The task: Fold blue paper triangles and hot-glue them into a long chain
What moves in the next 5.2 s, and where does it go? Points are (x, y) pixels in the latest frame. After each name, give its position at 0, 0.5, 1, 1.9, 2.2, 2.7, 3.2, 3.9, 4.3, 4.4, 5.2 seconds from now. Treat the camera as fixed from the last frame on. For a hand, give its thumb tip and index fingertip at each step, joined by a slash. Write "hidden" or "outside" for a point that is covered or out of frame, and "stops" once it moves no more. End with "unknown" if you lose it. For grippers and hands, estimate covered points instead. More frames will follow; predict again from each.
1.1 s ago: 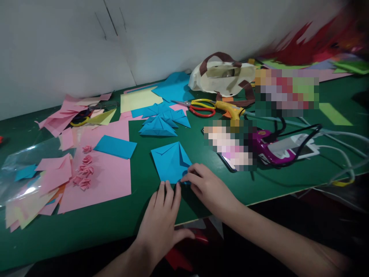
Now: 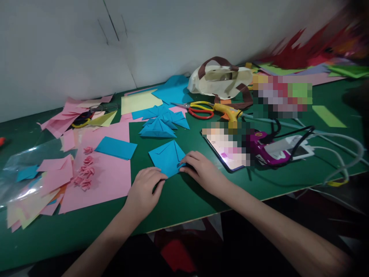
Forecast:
folded blue paper triangle: (168, 158) (166, 158) (165, 159) (166, 165) (166, 163) (164, 158) (164, 155) (166, 161) (166, 166) (166, 165) (166, 162)
left hand: (162, 180)/(167, 180) (164, 182)/(171, 174) (161, 178)/(167, 168) (155, 169)/(158, 165) (161, 180)/(159, 165) (158, 175)/(160, 165) (149, 166)/(155, 167) (151, 167)/(154, 167) (150, 179)/(162, 170) (151, 176)/(161, 168) (150, 171)/(158, 167)
right hand: (181, 169)/(180, 168) (177, 165)/(177, 158) (177, 162)/(178, 162) (174, 177)/(174, 167) (176, 179)/(173, 165) (178, 166)/(171, 161) (180, 160)/(177, 161) (182, 165)/(181, 166) (184, 167)/(175, 169) (182, 169)/(175, 170) (184, 165)/(174, 160)

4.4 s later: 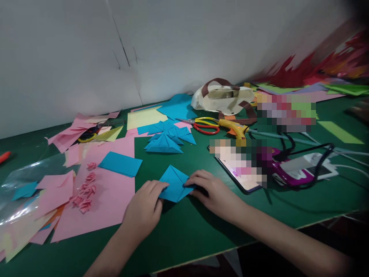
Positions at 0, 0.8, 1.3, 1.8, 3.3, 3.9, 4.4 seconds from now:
folded blue paper triangle: (174, 184) (173, 180) (173, 180) (173, 179) (171, 220) (173, 225) (175, 232)
left hand: (158, 196)/(169, 186) (157, 190)/(165, 185) (152, 191)/(164, 184) (158, 200)/(168, 187) (172, 187)/(173, 189) (174, 190)/(173, 196) (175, 191)/(171, 189)
right hand: (191, 188)/(184, 189) (193, 184)/(182, 178) (199, 184)/(183, 177) (184, 196)/(176, 188) (169, 210)/(172, 216) (170, 204)/(183, 221) (172, 203)/(185, 221)

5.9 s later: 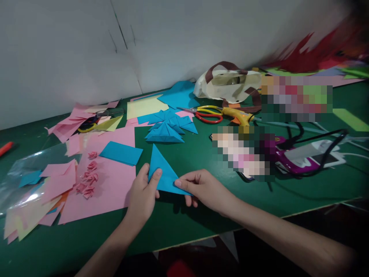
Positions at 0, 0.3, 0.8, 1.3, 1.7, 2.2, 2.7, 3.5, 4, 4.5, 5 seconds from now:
folded blue paper triangle: (163, 174) (160, 172) (186, 196) (192, 207) (174, 178) (174, 179) (169, 181) (179, 167) (179, 165) (176, 169) (175, 173)
left hand: (160, 168)/(154, 178) (155, 164)/(150, 177) (179, 183)/(175, 191) (187, 190)/(184, 199) (169, 175)/(163, 179) (168, 181)/(169, 174) (167, 172)/(169, 168) (165, 178)/(161, 167) (165, 174)/(162, 171) (165, 180)/(164, 184) (171, 183)/(166, 196)
right hand: (173, 182)/(180, 197) (173, 183)/(185, 199) (179, 174)/(187, 190) (185, 166)/(175, 175) (186, 164)/(181, 157) (188, 168)/(185, 170) (179, 173)/(174, 167) (186, 163)/(182, 155) (186, 164)/(184, 157) (184, 166)/(181, 160) (183, 169)/(180, 161)

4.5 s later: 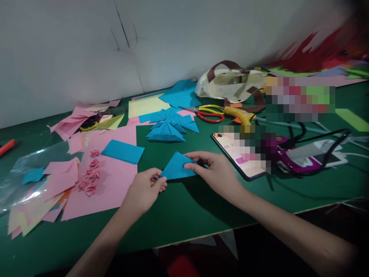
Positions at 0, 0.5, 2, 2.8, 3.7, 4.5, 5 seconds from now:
folded blue paper triangle: (178, 168) (177, 171) (174, 185) (171, 179) (172, 178) (174, 177) (178, 177)
left hand: (167, 178)/(165, 182) (172, 181)/(167, 194) (178, 189)/(183, 179) (170, 184)/(176, 165) (172, 175)/(178, 176) (175, 174)/(178, 178) (173, 181)/(168, 195)
right hand: (186, 164)/(183, 159) (185, 167)/(182, 160) (181, 180)/(180, 177) (187, 175)/(176, 177) (187, 175)/(174, 178) (179, 174)/(179, 164) (180, 174)/(180, 181)

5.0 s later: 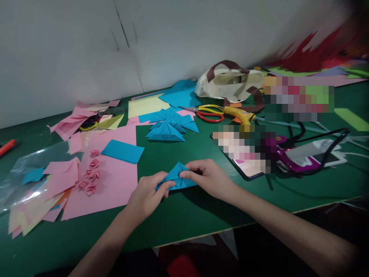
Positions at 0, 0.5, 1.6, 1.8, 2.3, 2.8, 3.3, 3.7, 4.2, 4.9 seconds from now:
folded blue paper triangle: (178, 177) (177, 180) (165, 165) (163, 164) (155, 163) stops
yellow hot glue gun: (241, 115) (241, 115) (239, 114) (241, 95) (199, 139) (184, 156) (185, 154) (185, 156) (188, 154) (186, 157)
left hand: (173, 180)/(168, 194) (171, 177)/(165, 196) (160, 162)/(167, 164) (157, 161)/(167, 162) (150, 160)/(159, 157) (152, 162)/(161, 157) stops
right hand: (179, 174)/(180, 181) (178, 177)/(178, 185) (229, 118)/(234, 113) (235, 101)/(239, 102) (199, 157)/(205, 153) (188, 164)/(195, 162) (191, 164)/(195, 162) (193, 164)/(197, 161) (196, 163)/(200, 161) (195, 165)/(198, 163)

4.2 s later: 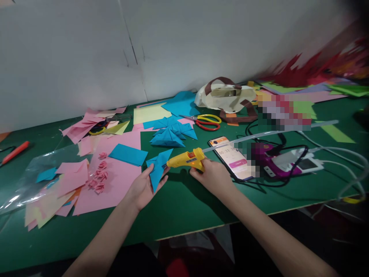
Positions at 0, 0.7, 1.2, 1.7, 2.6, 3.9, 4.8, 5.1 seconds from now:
folded blue paper triangle: (157, 167) (159, 168) (161, 170) (161, 170) (161, 170) (169, 174) (172, 174) (174, 177)
yellow hot glue gun: (188, 158) (186, 161) (188, 157) (189, 158) (186, 164) hidden (239, 123) (239, 123)
left hand: (155, 164)/(161, 159) (156, 165)/(162, 159) (158, 165)/(165, 161) (158, 165)/(166, 162) (159, 166)/(166, 162) (171, 178)/(170, 181) (169, 178)/(170, 184) (173, 184)/(172, 188)

